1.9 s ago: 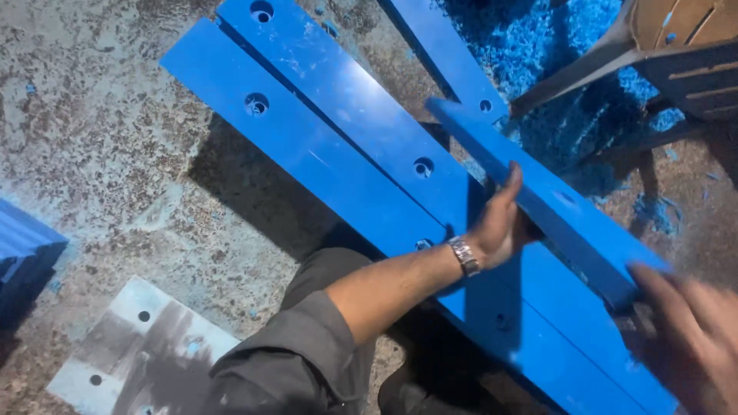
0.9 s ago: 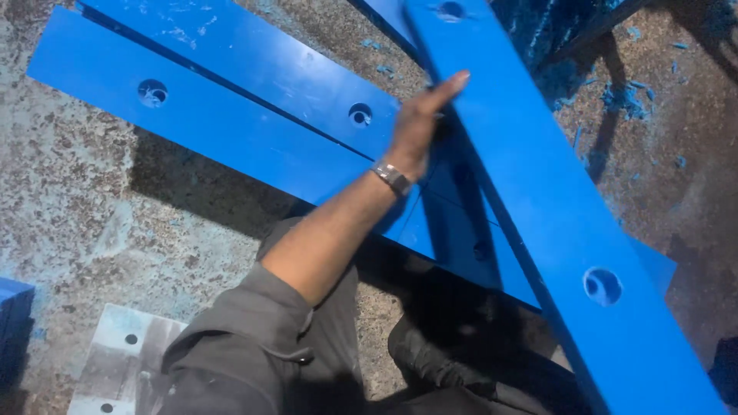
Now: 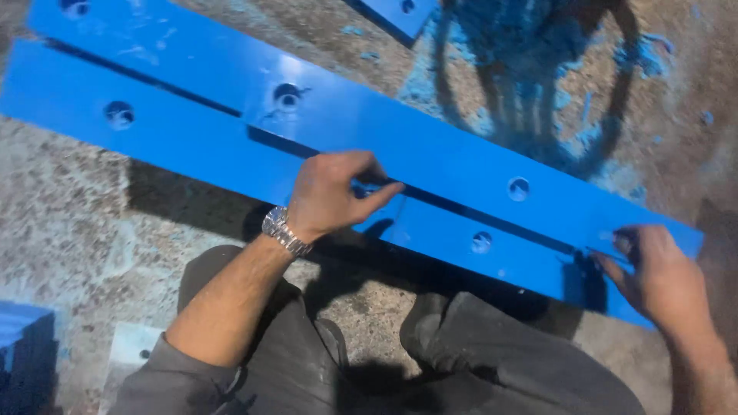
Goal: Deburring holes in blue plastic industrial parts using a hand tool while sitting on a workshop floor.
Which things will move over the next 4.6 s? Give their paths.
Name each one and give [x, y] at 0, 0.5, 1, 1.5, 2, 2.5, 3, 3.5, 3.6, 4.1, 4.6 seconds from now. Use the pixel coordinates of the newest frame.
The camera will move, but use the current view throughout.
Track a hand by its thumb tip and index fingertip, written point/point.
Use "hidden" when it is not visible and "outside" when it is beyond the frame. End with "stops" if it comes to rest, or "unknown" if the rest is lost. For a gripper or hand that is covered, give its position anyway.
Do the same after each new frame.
long blue plastic plate with two holes: [409, 148] [405, 129] [405, 126] [401, 128] [401, 123] [396, 102] [390, 99] [394, 110] [401, 110] [428, 117] [421, 111]
small hand deburring tool: [623, 244] [544, 181] [549, 161] [525, 198] [548, 160] [461, 24] outside [319, 33] [327, 26] [325, 87] [326, 53]
left hand: [397, 187]/[374, 179] [438, 191]/[475, 109] [439, 192]/[476, 114] [443, 189]/[478, 110] [440, 187]/[477, 107] [441, 173]/[472, 91] [451, 176]/[485, 94] [453, 186]/[487, 112] [456, 184]/[488, 112] [469, 178]/[506, 102] [472, 177]/[500, 112]
right hand: [609, 258]/[621, 232] [568, 186]/[548, 165] [561, 169]/[555, 159] [538, 202]/[546, 202] [549, 160]/[577, 156] [460, 43]/[476, 15] outside [348, 41]/[313, 28] [349, 37]/[340, 28] [334, 95]/[344, 89] [329, 45]/[344, 34]

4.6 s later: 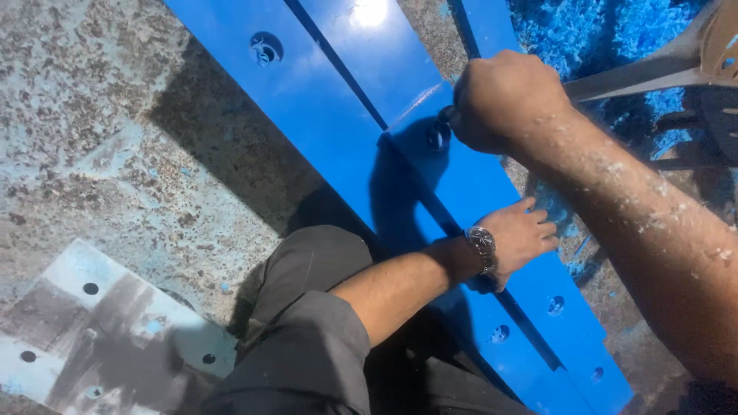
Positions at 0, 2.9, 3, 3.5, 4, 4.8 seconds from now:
long blue plastic plate with two holes: [496, 213] [341, 80] stops
long blue plastic plate with two holes: [484, 23] hidden hidden [333, 246] [324, 211] [325, 187]
small hand deburring tool: [450, 115] hidden hidden [446, 348] [435, 288] [342, 120]
left hand: [493, 286]/[545, 245] [374, 146]/[404, 98] [345, 142]/[365, 114] [256, 162]/[229, 134] [293, 130]/[217, 108] [309, 110]/[239, 79]

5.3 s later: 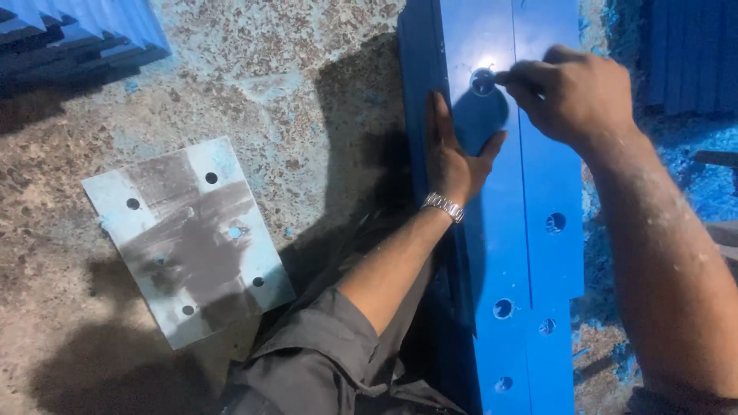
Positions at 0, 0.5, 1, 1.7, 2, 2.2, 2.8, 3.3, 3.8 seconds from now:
long blue plastic plate with two holes: [492, 196] [493, 199] [486, 198] [497, 198] [515, 188] [513, 191] [514, 191] [512, 198] [511, 197]
small hand deburring tool: [517, 81] [511, 100] [537, 133] [577, 185] [566, 315] [549, 313] [550, 321] [550, 328] [550, 336]
left hand: [505, 137]/[433, 92] [502, 140]/[439, 92] [496, 140]/[435, 95] [503, 141]/[444, 96] [514, 260]/[546, 215] [487, 308]/[556, 265] [486, 306]/[559, 265] [484, 299]/[557, 269] [482, 305]/[555, 271]
right hand: [514, 86]/[519, 75] [511, 101]/[533, 104] [474, 72]/[480, 65] [559, 191]/[567, 187] [562, 324]/[562, 310] [550, 327]/[548, 315] [549, 336]/[555, 329] [524, 330]/[524, 328] [552, 338]/[557, 341]

